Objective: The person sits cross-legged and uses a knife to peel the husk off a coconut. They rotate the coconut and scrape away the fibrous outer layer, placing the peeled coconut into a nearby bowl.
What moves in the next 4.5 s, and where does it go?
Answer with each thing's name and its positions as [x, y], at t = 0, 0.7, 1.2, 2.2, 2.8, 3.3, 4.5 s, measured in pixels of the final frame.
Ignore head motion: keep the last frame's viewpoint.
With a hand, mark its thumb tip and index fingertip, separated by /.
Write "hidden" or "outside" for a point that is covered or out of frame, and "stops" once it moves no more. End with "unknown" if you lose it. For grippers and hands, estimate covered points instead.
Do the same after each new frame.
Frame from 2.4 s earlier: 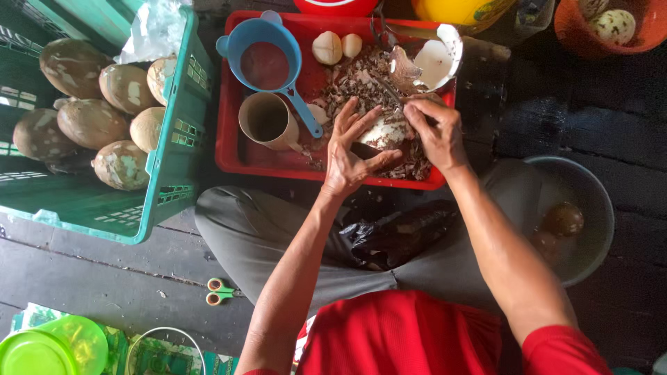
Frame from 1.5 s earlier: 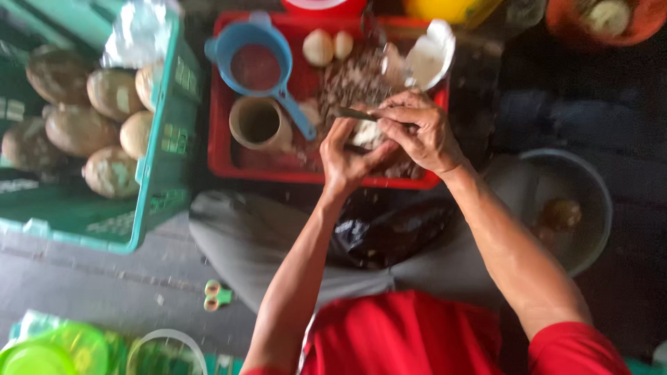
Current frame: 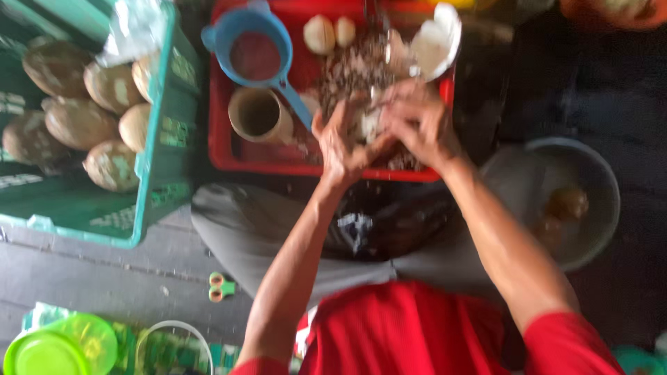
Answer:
small knife: [371, 102] hidden hidden [417, 104] [431, 104] [346, 120] [384, 77]
small white peeled coconut piece: [368, 125] [376, 135] [371, 136] [378, 121] [382, 126] [366, 135] [374, 126]
left hand: [393, 142]/[364, 103] [391, 155]/[359, 100] [385, 158]/[354, 99] [391, 140]/[349, 107] [380, 142]/[368, 102] [395, 132]/[353, 93] [394, 129]/[357, 96]
right hand: [389, 117]/[391, 119] [387, 97]/[387, 90] [381, 95]/[380, 93] [416, 131]/[414, 123] [443, 124]/[434, 123] [374, 125]/[375, 117] [400, 83]/[397, 85]

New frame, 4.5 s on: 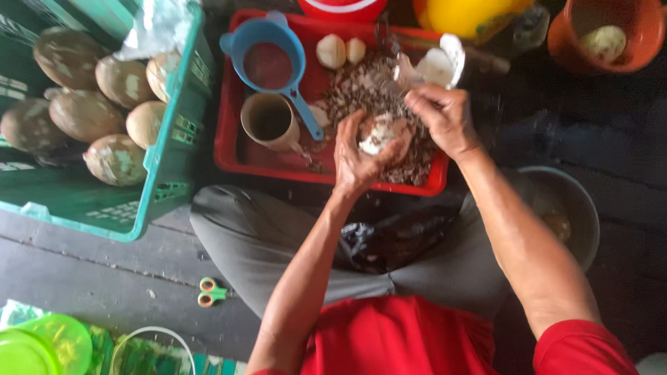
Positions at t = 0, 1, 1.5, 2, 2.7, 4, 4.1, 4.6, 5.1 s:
small knife: [396, 90] [386, 108] [371, 106] hidden hidden hidden hidden hidden hidden
small white peeled coconut piece: [381, 135] [383, 134] [381, 135] [387, 123] [386, 123] [551, 258] [546, 256] [539, 240] [539, 240]
large brown-skinned coconut piece: [434, 65] [434, 65] [434, 65] [434, 65] [434, 65] [440, 77] [437, 73] [434, 94] [396, 111]
left hand: [401, 139]/[367, 106] [405, 148]/[375, 105] [404, 143]/[378, 106] [407, 136]/[373, 95] [402, 135]/[368, 97] [412, 94]/[422, 97] [415, 92]/[427, 88] [426, 100]/[423, 82] [378, 104]/[373, 92]
right hand: [411, 96]/[407, 98] [396, 108]/[395, 111] [398, 107]/[398, 100] [399, 107]/[399, 103] [418, 108]/[414, 98] [541, 252]/[546, 253] [553, 251]/[565, 253] [516, 92]/[487, 78] [459, 81]/[417, 67]

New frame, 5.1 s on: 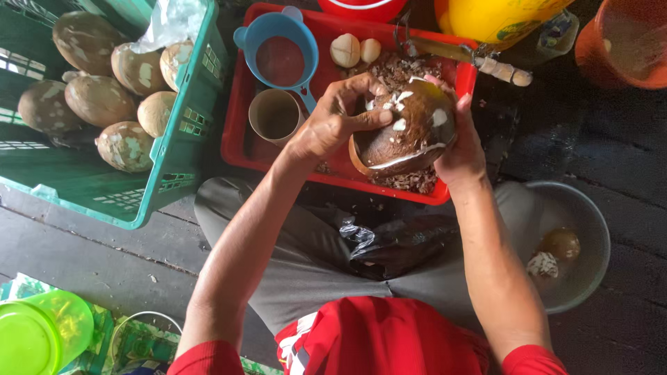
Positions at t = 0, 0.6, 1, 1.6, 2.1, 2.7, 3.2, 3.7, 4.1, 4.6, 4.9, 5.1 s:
small knife: hidden hidden hidden hidden hidden hidden [408, 120] [396, 102] [405, 86] [369, 106] [345, 119] [346, 119]
large brown-skinned coconut piece: [406, 125] [393, 126] [388, 129] [380, 133] [380, 136] [378, 138] [374, 131] [375, 126] [377, 128] [375, 127] [369, 128] [375, 127]
left hand: [388, 118]/[384, 104] [357, 115]/[359, 111] [368, 127]/[355, 120] [394, 166]/[357, 110] [392, 168]/[368, 102] [377, 186]/[369, 94] [390, 167]/[356, 91] [392, 160]/[351, 91] [394, 159]/[352, 91] [392, 157]/[353, 94] [391, 152]/[353, 95] [391, 152]/[357, 99]
right hand: [473, 100]/[432, 82] [435, 88]/[396, 94] [432, 88]/[388, 100] [408, 118]/[397, 105] [410, 105]/[385, 98] [412, 152]/[419, 137] [427, 147]/[431, 125] [403, 130]/[407, 115] [407, 108]/[401, 99] [375, 104]/[377, 104] [375, 117]/[375, 112] [380, 113]/[378, 112]

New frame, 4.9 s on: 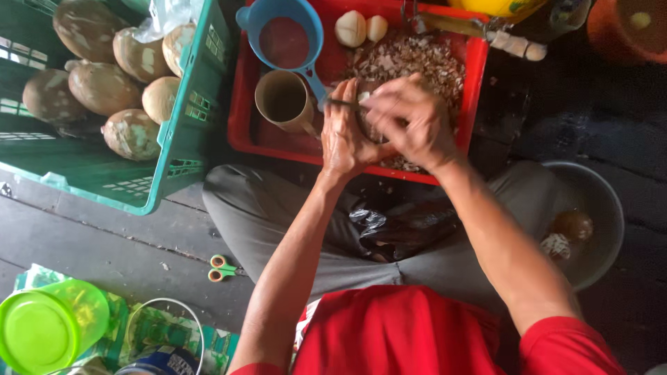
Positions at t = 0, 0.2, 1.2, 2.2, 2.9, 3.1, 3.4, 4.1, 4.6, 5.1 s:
small knife: [348, 104] [349, 105] [352, 108] [359, 100] [420, 83] [374, 78] [394, 78] [443, 85] [394, 77] [404, 77]
large brown-skinned coconut piece: [373, 112] [379, 111] [378, 122] [382, 118] [390, 117] [386, 116] [392, 112] [394, 118] [392, 114] [394, 112]
left hand: [397, 137]/[355, 78] [398, 137]/[360, 83] [400, 144]/[383, 89] [406, 129]/[376, 75] [406, 151]/[369, 68] [402, 146]/[381, 86] [409, 140]/[387, 74] [401, 157]/[382, 79] [406, 149]/[377, 83] [407, 149]/[376, 80]
right hand: [379, 100]/[379, 96] [384, 96]/[383, 95] [380, 111]/[380, 103] [391, 105]/[389, 95] [430, 104]/[425, 103] [392, 101]/[391, 96] [399, 88]/[397, 84] [448, 104]/[440, 105] [407, 110]/[407, 111] [410, 92]/[409, 88]

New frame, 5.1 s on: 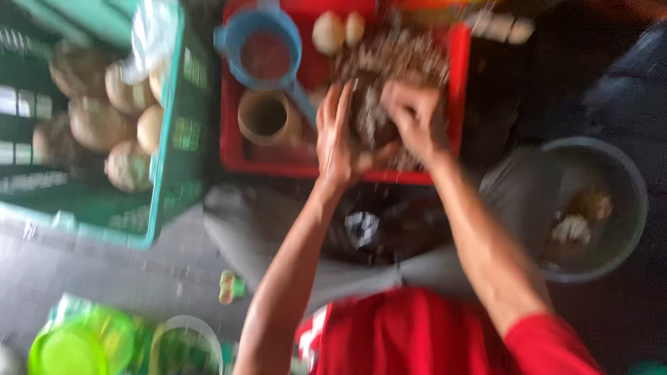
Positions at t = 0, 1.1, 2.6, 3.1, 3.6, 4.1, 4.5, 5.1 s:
small knife: [371, 79] [368, 81] [357, 77] [375, 81] [395, 77] [336, 121] [383, 79] [365, 98]
left hand: [389, 148]/[347, 85] [390, 146]/[341, 85] [391, 134]/[340, 85] [399, 146]/[342, 87] [390, 160]/[342, 80] [391, 149]/[340, 85] [373, 167]/[346, 75] [388, 136]/[341, 78]
right hand: [379, 93]/[379, 89] [386, 113]/[384, 103] [380, 108]/[383, 106] [385, 106]/[388, 115] [408, 107]/[403, 105] [367, 109]/[363, 100] [399, 102]/[396, 100] [353, 103]/[356, 94]

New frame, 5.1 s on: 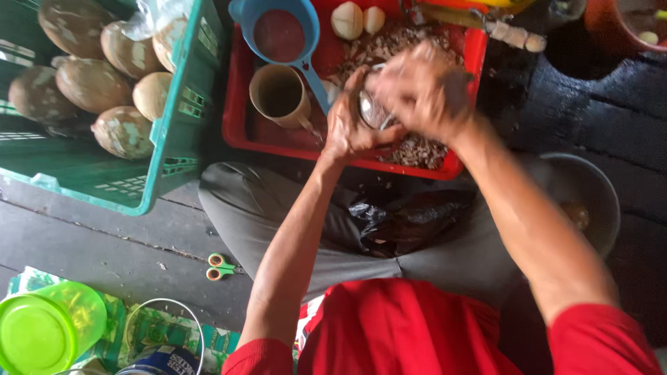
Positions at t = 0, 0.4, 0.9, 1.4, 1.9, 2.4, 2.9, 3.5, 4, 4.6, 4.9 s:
small knife: [383, 93] [371, 104] [356, 118] [389, 100] [422, 82] [422, 94] [370, 75] [354, 105] [408, 71] [361, 97] [380, 75]
large brown-skinned coconut piece: [375, 107] [371, 113] [375, 105] [374, 117] [390, 113] [387, 115] [386, 109] [381, 110] [394, 102] [383, 107] [394, 106]
left hand: [403, 133]/[361, 71] [397, 137]/[362, 77] [399, 133]/[362, 68] [398, 143]/[372, 77] [399, 147]/[372, 77] [405, 142]/[364, 74] [407, 135]/[365, 84] [411, 127]/[374, 75] [416, 128]/[366, 77] [402, 140]/[389, 64] [407, 136]/[399, 80]
right hand: [376, 94]/[377, 87] [376, 98]/[373, 97] [386, 106]/[383, 98] [387, 107]/[381, 103] [427, 93]/[422, 96] [429, 113]/[426, 108] [383, 88]/[384, 84] [380, 94]/[379, 85] [420, 81]/[419, 83] [396, 108]/[397, 100] [403, 93]/[404, 91]

